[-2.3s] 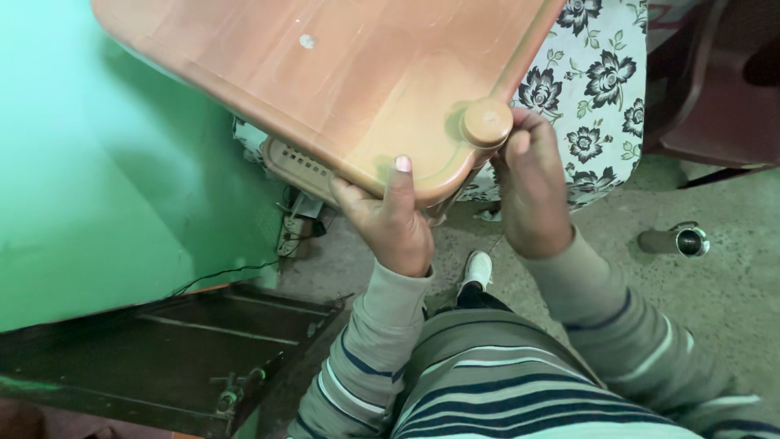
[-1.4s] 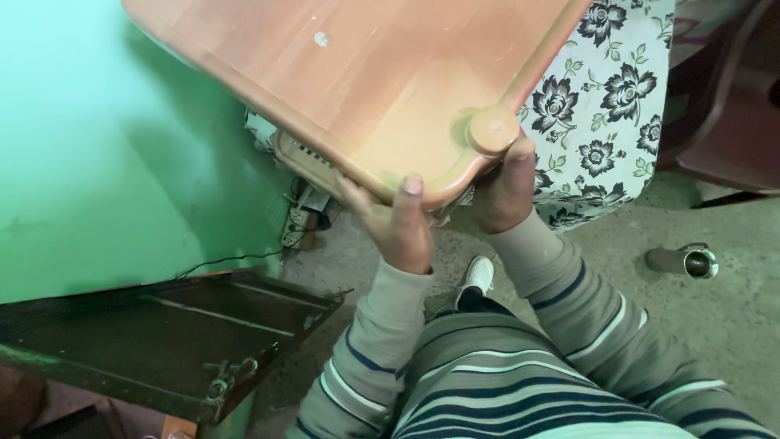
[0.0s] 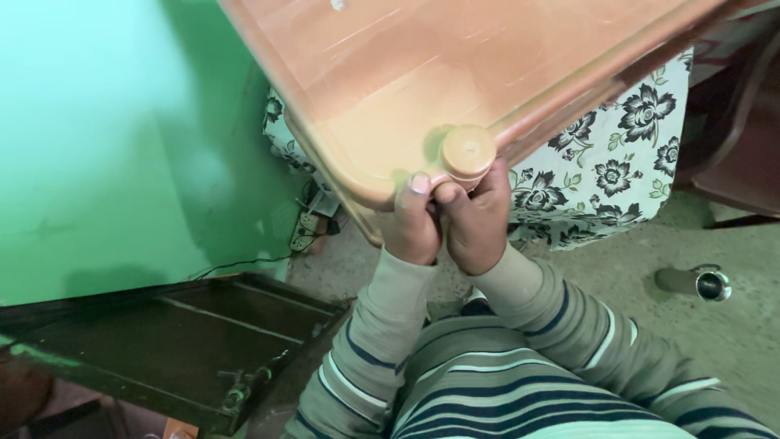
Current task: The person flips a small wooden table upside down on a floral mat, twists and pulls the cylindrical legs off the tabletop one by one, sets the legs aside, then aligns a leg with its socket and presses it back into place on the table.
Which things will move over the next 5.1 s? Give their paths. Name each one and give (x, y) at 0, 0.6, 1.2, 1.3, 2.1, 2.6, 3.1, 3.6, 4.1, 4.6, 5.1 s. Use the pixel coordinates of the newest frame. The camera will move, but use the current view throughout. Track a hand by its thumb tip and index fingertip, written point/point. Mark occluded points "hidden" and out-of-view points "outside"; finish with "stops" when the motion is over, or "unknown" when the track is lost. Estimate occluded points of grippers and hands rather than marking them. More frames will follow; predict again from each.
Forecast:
tan rectangular tabletop: (445, 43) (387, 24) (454, 18) (455, 13) outside outside outside outside outside outside outside
left hand: (418, 176)/(438, 168) (310, 128)/(283, 95) (298, 139)/(298, 112) (292, 133)/(295, 108) (228, 85)/(254, 63) (216, 60)/(242, 39) (219, 40)/(252, 23) (194, 33)/(234, 20) (169, 29)/(218, 27) (181, 29)/(230, 25) (294, 81)/(292, 59)
right hand: (449, 190)/(461, 146) (353, 152)/(379, 111) (354, 179)/(352, 138) (347, 177)/(347, 135) (298, 139)/(302, 123) (284, 118)/(289, 110) (282, 102)/(288, 96) (257, 92)/(260, 93) (249, 90)/(249, 90) (251, 82)/(252, 78) (300, 90)/(294, 74)

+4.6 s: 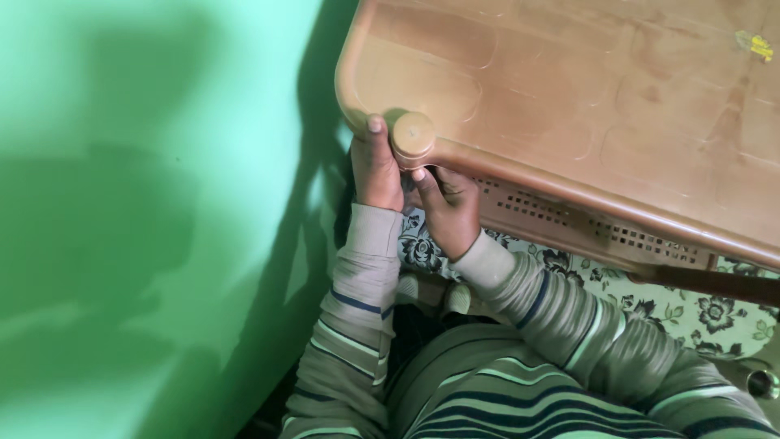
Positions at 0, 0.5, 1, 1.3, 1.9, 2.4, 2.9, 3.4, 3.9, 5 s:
tan rectangular tabletop: (585, 85) (632, 98) (628, 123) (622, 131) (616, 131) (606, 126) (605, 127) (606, 124) (615, 126) (646, 127)
brown cylindrical table leg: hidden (449, 181) (456, 188) (452, 197) (450, 196) (445, 197) (437, 196) (436, 193) (447, 201) (465, 195)
left hand: (371, 123)/(393, 108) (471, 179)/(451, 147) (479, 188)/(472, 184) (468, 192)/(468, 169) (481, 178)/(469, 168) (477, 170)/(445, 158) (463, 184)/(455, 167) (463, 179)/(442, 169) (475, 187)/(466, 178) (494, 181)/(462, 163)
right hand: (416, 172)/(412, 165) (472, 187)/(462, 168) (505, 181)/(483, 185) (495, 185)/(486, 179) (484, 187)/(477, 178) (476, 187)/(472, 183) (471, 186)/(466, 181) (471, 188)/(467, 181) (479, 192)/(474, 184) (508, 184)/(503, 182)

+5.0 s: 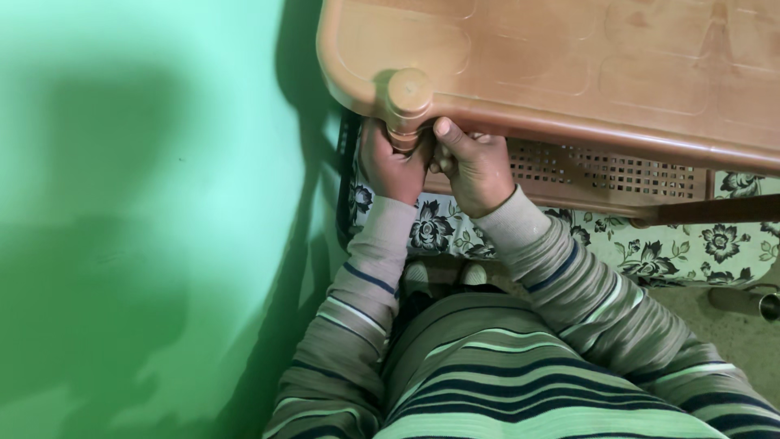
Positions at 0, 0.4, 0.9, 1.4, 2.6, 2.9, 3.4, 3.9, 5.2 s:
tan rectangular tabletop: (573, 49) (564, 50) (531, 57) (509, 60) (547, 72) (555, 73) (557, 87) (581, 89) (598, 90)
brown cylindrical table leg: (405, 144) (319, 156) stops
brown cylindrical table leg: (719, 212) (719, 212) (719, 212) (719, 212) (719, 212) (719, 212) (719, 212) (681, 199) (722, 211)
left hand: (435, 128)/(401, 111) (417, 140)/(356, 114) (452, 131)/(431, 124) (503, 140)/(503, 136) (664, 231)/(670, 222) (686, 221)/(685, 204) (685, 216)/(683, 203) (685, 211)/(675, 204) (700, 204)/(693, 180)
right hand: (442, 125)/(441, 126) (447, 125)/(443, 115) (461, 129)/(452, 116) (525, 144)/(515, 131) (697, 221)/(689, 209) (701, 232)/(684, 229) (727, 227)/(730, 216) (755, 205)/(741, 205) (770, 207)/(752, 211)

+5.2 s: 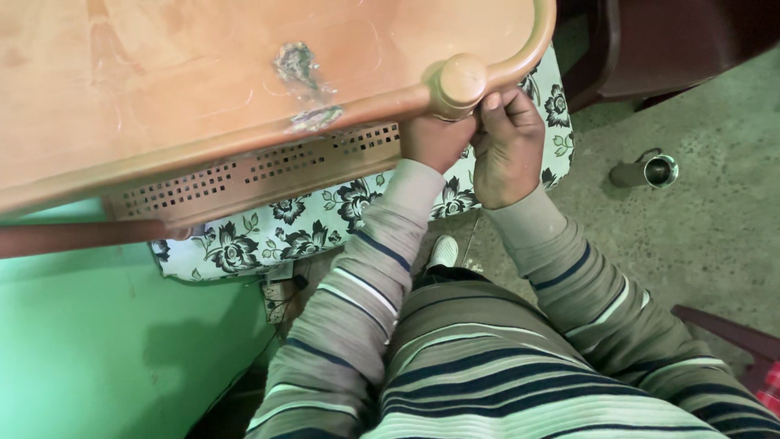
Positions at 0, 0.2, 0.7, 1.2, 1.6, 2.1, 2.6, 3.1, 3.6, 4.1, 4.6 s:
tan rectangular tabletop: (225, 61) (225, 58) (216, 60) (228, 56) (234, 52) (221, 49) (228, 43) (223, 62) (242, 51) (218, 51) (198, 54)
brown cylindrical table leg: (444, 119) (437, 122) (434, 129) (445, 127) (460, 122) (457, 124) (449, 130) stops
left hand: (482, 104)/(466, 82) (472, 121)/(466, 100) (460, 136)/(455, 133) (478, 127)/(474, 101) (491, 122)/(477, 99) (491, 132)/(479, 103) (414, 90)/(406, 97) (432, 95)/(441, 82) (355, 120)/(358, 108) (267, 121)/(291, 121) (215, 110)/(233, 109)
right hand: (496, 91)/(486, 102) (490, 91)/(482, 102) (487, 103)/(478, 108) (496, 93)/(483, 104) (516, 86)/(505, 100) (514, 87)/(500, 91) (456, 124)/(462, 124) (471, 73)/(457, 67) (461, 80)/(446, 88) (327, 117)/(314, 121) (293, 90)/(263, 91)

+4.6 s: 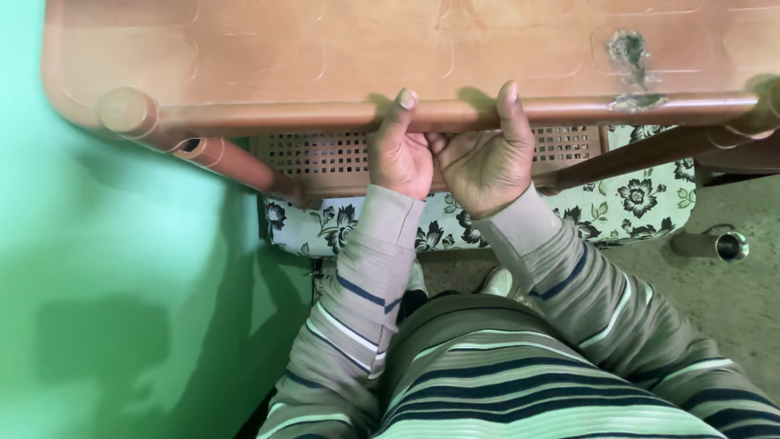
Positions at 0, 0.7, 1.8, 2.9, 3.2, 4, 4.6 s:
tan rectangular tabletop: (420, 43) (434, 50) (527, 65) (508, 55) (530, 50) (591, 45) (587, 33)
left hand: (407, 95)/(414, 99) (434, 111)/(422, 136) (574, 126)/(564, 147) (614, 143)/(601, 137) (645, 122)/(618, 100) (695, 109)/(675, 95) (721, 99)/(703, 79)
right hand: (519, 89)/(463, 86) (509, 107)/(484, 111) (648, 120)/(603, 110) (665, 144)/(629, 106) (689, 124)/(650, 94) (705, 112)/(662, 89) (677, 121)/(646, 102)

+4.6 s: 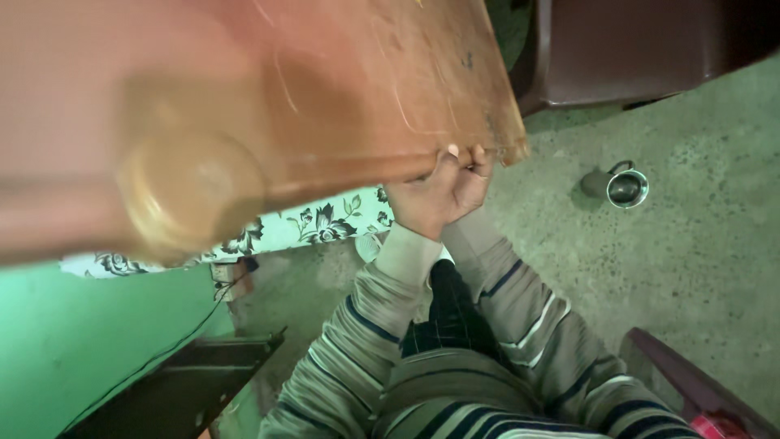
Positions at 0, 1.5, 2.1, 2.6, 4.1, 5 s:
tan rectangular tabletop: (305, 79) (328, 70) (336, 60) (370, 69) (429, 74) (452, 66)
left hand: (454, 154)/(437, 128) (452, 151)/(438, 144) (428, 142)/(395, 119) (447, 166)/(429, 150) (458, 188)/(442, 172) (488, 165)/(468, 154)
right hand: (481, 148)/(459, 120) (471, 130)/(449, 133) (477, 145)/(434, 132) (445, 153)/(422, 144) (475, 146)/(446, 134) (482, 151)/(456, 142)

